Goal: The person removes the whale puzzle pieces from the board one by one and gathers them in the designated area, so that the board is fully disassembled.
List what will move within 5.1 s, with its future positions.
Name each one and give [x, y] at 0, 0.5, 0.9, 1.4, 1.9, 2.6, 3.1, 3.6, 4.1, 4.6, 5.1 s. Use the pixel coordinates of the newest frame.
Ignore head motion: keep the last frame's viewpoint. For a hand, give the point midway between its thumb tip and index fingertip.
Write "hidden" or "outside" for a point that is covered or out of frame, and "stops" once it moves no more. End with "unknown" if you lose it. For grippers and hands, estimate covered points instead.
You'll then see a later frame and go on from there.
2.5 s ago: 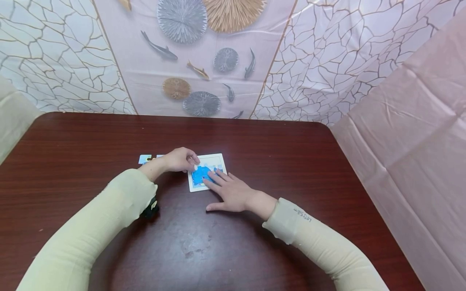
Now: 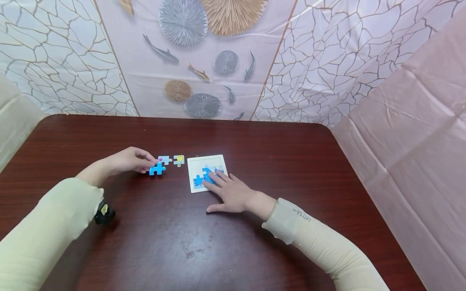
blue whale head puzzle piece: [157, 169] [145, 172] stops
left hand: [162, 165] [151, 167] [149, 168] [149, 165] [166, 161] [200, 160] [211, 163] stops

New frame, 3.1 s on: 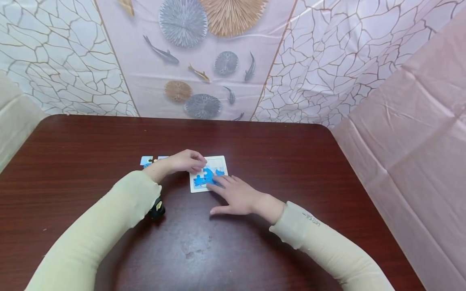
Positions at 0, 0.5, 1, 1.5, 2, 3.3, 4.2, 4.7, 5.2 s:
blue whale back puzzle piece: [208, 173] [208, 173] [209, 173] [209, 172] [209, 172] [208, 169] [191, 166] [180, 167] [168, 172]
left hand: [211, 164] [211, 164] [213, 164] [212, 167] [213, 167] [211, 162] [194, 160] [183, 160] [172, 164]

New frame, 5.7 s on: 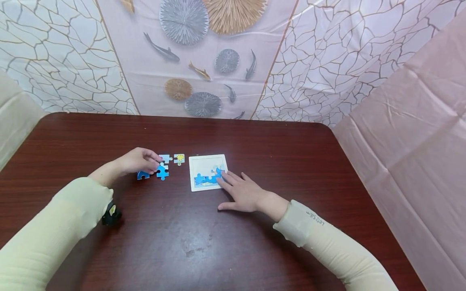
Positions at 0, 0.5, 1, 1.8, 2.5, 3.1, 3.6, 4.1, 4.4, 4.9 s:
left hand: [167, 163] [167, 163] [174, 158] [212, 162] [219, 166] stops

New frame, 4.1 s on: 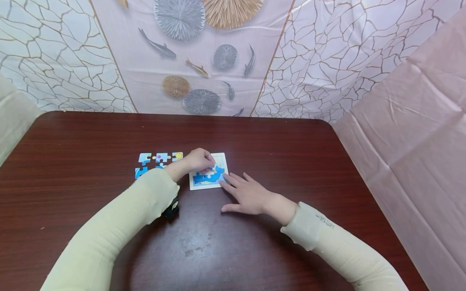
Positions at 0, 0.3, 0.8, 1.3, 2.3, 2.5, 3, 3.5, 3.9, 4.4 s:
blue and white whale tail puzzle piece: [218, 169] [218, 169] [218, 167] [211, 163] [187, 164] [183, 165] [179, 168] stops
left hand: [219, 165] [220, 166] [219, 163] [212, 160] [189, 160] [184, 161] [180, 165] [178, 166] [179, 165] [185, 163]

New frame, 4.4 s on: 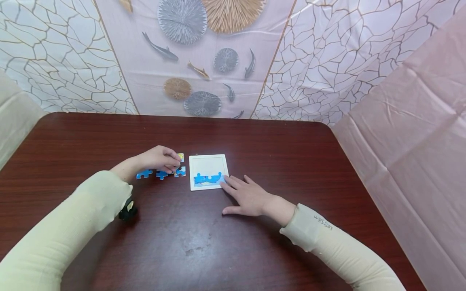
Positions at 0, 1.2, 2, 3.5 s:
blue whale chin corner puzzle piece: [199, 179] [199, 179] [200, 180] [186, 176]
left hand: [187, 163] [204, 170] [206, 171] [193, 170]

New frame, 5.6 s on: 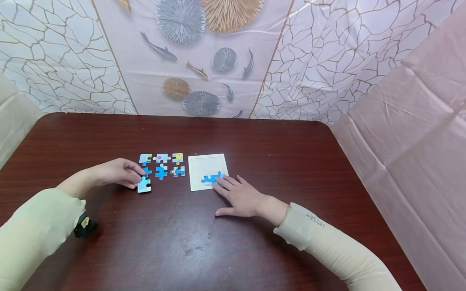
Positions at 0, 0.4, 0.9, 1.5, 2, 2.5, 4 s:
left hand: [149, 177] [149, 178] [151, 177] [174, 169] [193, 171] [202, 173] [212, 176]

